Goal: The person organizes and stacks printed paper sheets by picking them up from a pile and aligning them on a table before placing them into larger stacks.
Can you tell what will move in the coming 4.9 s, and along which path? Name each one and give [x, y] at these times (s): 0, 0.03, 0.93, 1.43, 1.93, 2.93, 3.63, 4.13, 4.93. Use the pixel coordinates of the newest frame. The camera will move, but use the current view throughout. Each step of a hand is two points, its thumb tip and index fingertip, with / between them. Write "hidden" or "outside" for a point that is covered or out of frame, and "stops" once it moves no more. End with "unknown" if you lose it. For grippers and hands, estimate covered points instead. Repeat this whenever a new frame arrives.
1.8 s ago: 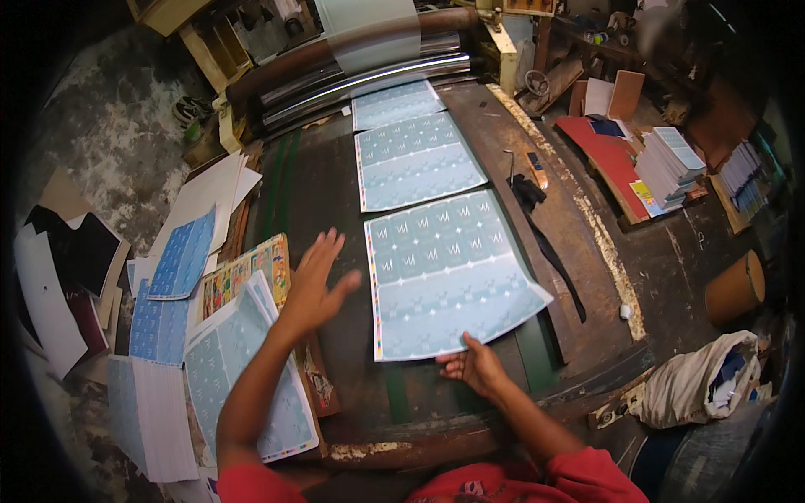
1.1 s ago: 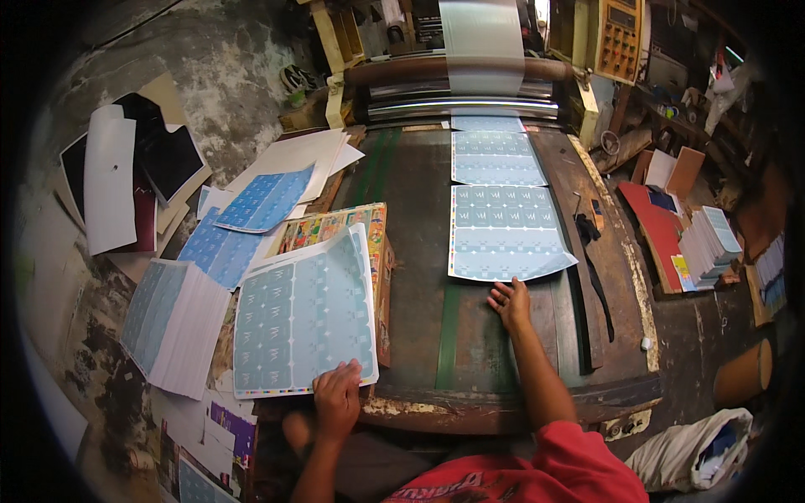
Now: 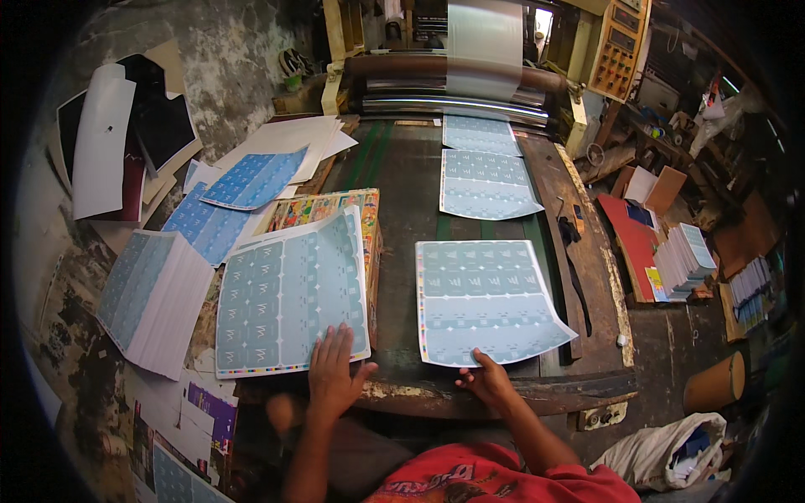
blue patterned printed sheet: [485, 302] [490, 301] [498, 218] stops
blue patterned printed sheet: [289, 299] [289, 299] [296, 292] [489, 320] [497, 292] [478, 170] stops
blue patterned printed sheet: hidden hidden hidden [294, 299] [294, 299] [462, 318] [496, 313] [483, 233] [483, 233]
blue patterned printed sheet: hidden hidden hidden hidden hidden [293, 298] [293, 298] [373, 291] [499, 367]
left hand: [377, 366]/[356, 335] [370, 364]/[349, 335] [317, 347]/[326, 345] [371, 363]/[359, 344] [360, 355]/[354, 341] [403, 388]/[374, 329] [345, 348]/[343, 336] [384, 381]/[390, 382] [359, 354]/[352, 333]
right hand: [476, 349]/[466, 355] [478, 350]/[468, 356] [488, 284]/[478, 286] [482, 382]/[471, 388] [493, 344]/[476, 352] [478, 380]/[469, 384] [499, 371]/[479, 379] [495, 355]/[480, 351] [496, 429]/[482, 435]

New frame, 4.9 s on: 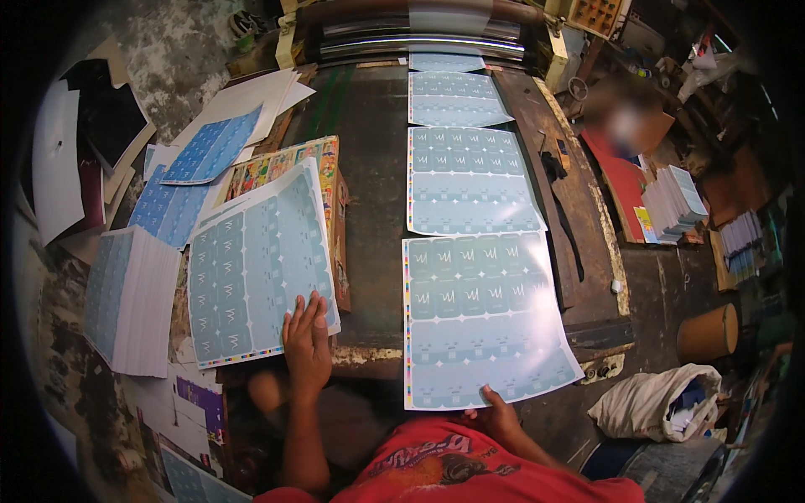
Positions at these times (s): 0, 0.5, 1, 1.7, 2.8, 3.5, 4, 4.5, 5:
blue patterned printed sheet: [484, 321] [469, 283] [448, 72] stops
blue patterned printed sheet: [258, 270] [245, 289] [343, 303] [471, 314] [479, 266] [477, 214] [462, 184] [465, 159] [470, 96]
blue patterned printed sheet: hidden hidden hidden hidden [254, 267] [254, 267] [254, 267] [259, 258] [431, 232]
left hand: [328, 322]/[319, 299] [326, 315]/[322, 305] [414, 408]/[413, 405] [193, 238]/[196, 240] [344, 359]/[310, 296] [297, 333]/[290, 319] [309, 362]/[303, 340] [284, 342]/[281, 352] [361, 347]/[330, 300]
right hand: [487, 387]/[473, 393] [508, 340]/[492, 344] [507, 339]/[482, 329] [494, 379]/[490, 374] [507, 318]/[489, 328] [385, 150]/[398, 130] [414, 145]/[420, 126] [485, 165]/[502, 159] [445, 307]/[434, 316]

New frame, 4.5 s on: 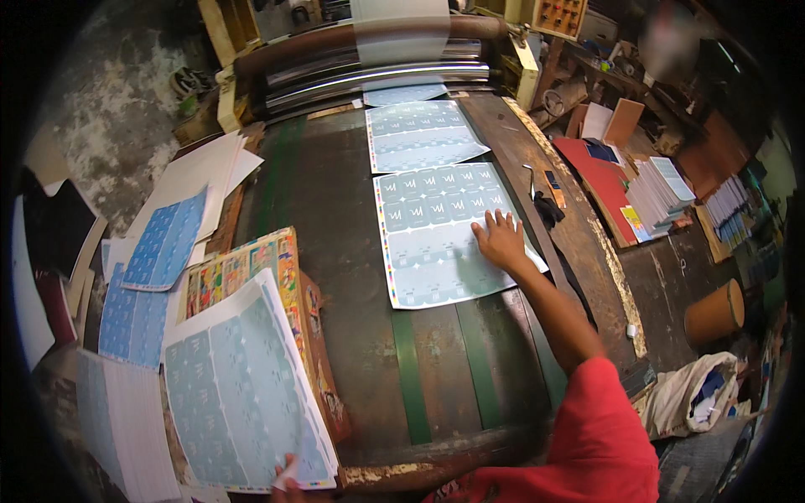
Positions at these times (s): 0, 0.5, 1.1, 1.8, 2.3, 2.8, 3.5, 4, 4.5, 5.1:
blue patterned printed sheet: [450, 234] [530, 380] [530, 380] [530, 380] [530, 380] [530, 380] [530, 380] [530, 380] hidden hidden
blue patterned printed sheet: [239, 390] [429, 357] [485, 333] [547, 422] stops
blue patterned printed sheet: hidden [235, 417] [231, 422] [467, 405] [492, 397] [480, 328] [375, 167] stops
blue patterned printed sheet: hidden hidden hidden outside outside outside [230, 456] [307, 492] [498, 450] [503, 391]
left hand: [293, 481]/[292, 484] [376, 482]/[330, 447] [269, 466]/[280, 451] outside unknown
right hand: [472, 228]/[489, 213] [456, 415]/[445, 422] [489, 357]/[463, 371] [485, 448]/[472, 452] [506, 439]/[485, 448] [498, 381]/[476, 388] unknown

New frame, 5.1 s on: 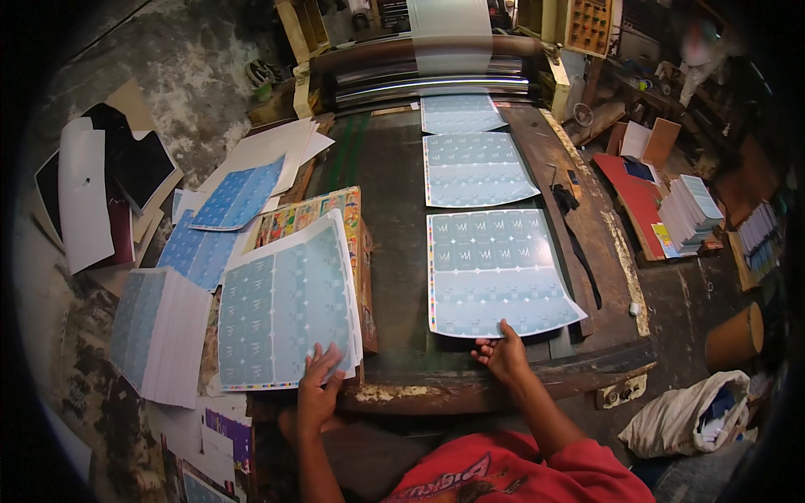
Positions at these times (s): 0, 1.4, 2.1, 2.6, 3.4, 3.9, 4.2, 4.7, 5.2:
blue patterned printed sheet: [497, 273] [382, 131] stops
blue patterned printed sheet: [284, 308] [460, 333] [375, 208] stops
blue patterned printed sheet: hidden [211, 352] [309, 373] [489, 359] [452, 319] [319, 326] stops
thin stack of printed sheets: [287, 308] [287, 308] [287, 308] [287, 308] [302, 312] [315, 306] [267, 258] [258, 259] [289, 297]
left hand: [346, 373]/[337, 353] [352, 374]/[344, 357] [425, 428]/[426, 414] [338, 381]/[312, 357] [230, 296]/[236, 304] [238, 290]/[240, 292] [174, 290]/[173, 279] [207, 309]/[193, 297] [239, 298]/[218, 291]
right hand: [506, 320]/[482, 333] [526, 366]/[509, 373] [509, 362]/[493, 357] [519, 424]/[508, 430] [537, 382]/[521, 385] [367, 273]/[379, 273] [353, 245]/[359, 227] [325, 268]/[333, 249] [324, 283]/[337, 283]

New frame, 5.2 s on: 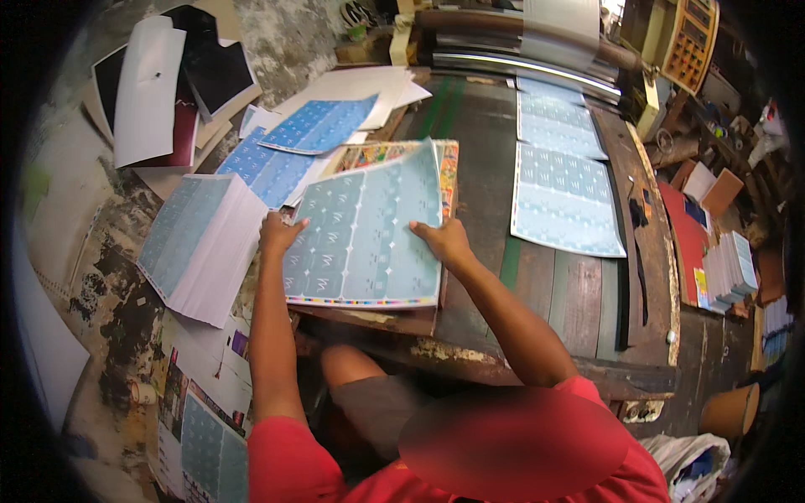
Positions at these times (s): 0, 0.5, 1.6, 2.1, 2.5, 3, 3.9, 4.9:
blue patterned printed sheet: hidden [371, 242] [570, 240] [576, 196] [580, 178] [574, 100] stops
blue patterned printed sheet: hidden hidden [477, 217] [456, 210] [405, 192] [590, 237] [594, 211] [615, 149]
blue patterned printed sheet: hidden hidden hidden hidden hidden [395, 226] [403, 227] [576, 278]
left hand: [312, 221]/[288, 210] [453, 333]/[437, 281] [441, 313]/[442, 296] [428, 293]/[424, 288] [344, 264]/[352, 254] [460, 334]/[440, 276] [428, 308]/[431, 295] [489, 444]/[498, 429]
right hand: [414, 226]/[424, 230] [514, 232]/[512, 242] [551, 287]/[539, 293] [568, 228]/[547, 233] [573, 208]/[558, 211] [545, 310]/[535, 314] [571, 260]/[550, 264] [559, 333]/[539, 338]

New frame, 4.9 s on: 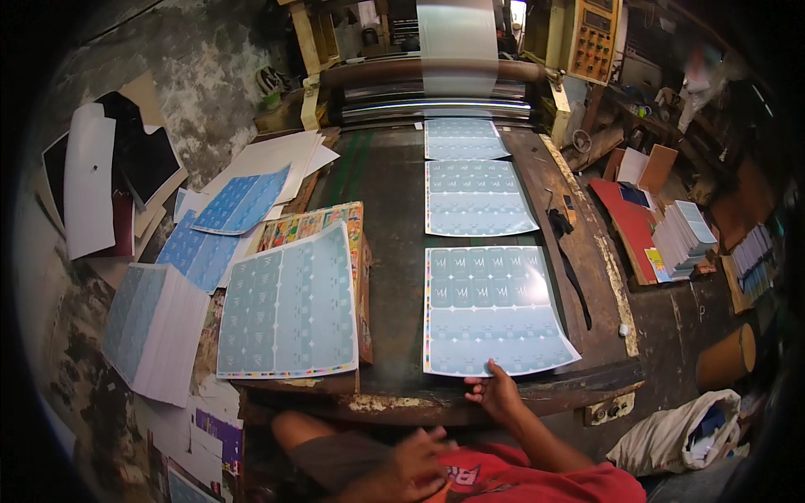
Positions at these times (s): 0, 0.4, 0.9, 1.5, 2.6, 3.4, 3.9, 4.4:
blue patterned printed sheet: [491, 309] [486, 272] [460, 171] stops
blue patterned printed sheet: [287, 308] [287, 308] [292, 304] [487, 342] [493, 274] [458, 227] stops
blue patterned printed sheet: hidden hidden hidden [292, 309] [299, 303] [495, 359] [491, 321] [491, 321]
blue patterned printed sheet: hidden hidden hidden hidden hidden [294, 311] [307, 310] [462, 339]
left hand: [438, 481]/[442, 466] [366, 384]/[342, 348] [326, 365]/[333, 358] [358, 368]/[339, 345] [311, 355]/[323, 361] [347, 367]/[344, 353] [356, 362]/[359, 364] [174, 384]/[177, 373]
right hand: [495, 362]/[476, 371] [495, 316]/[478, 323] [489, 307]/[475, 311] [491, 400]/[480, 406] [501, 327]/[484, 331] [501, 419]/[485, 425] [524, 377]/[511, 378] [514, 380]/[504, 379]

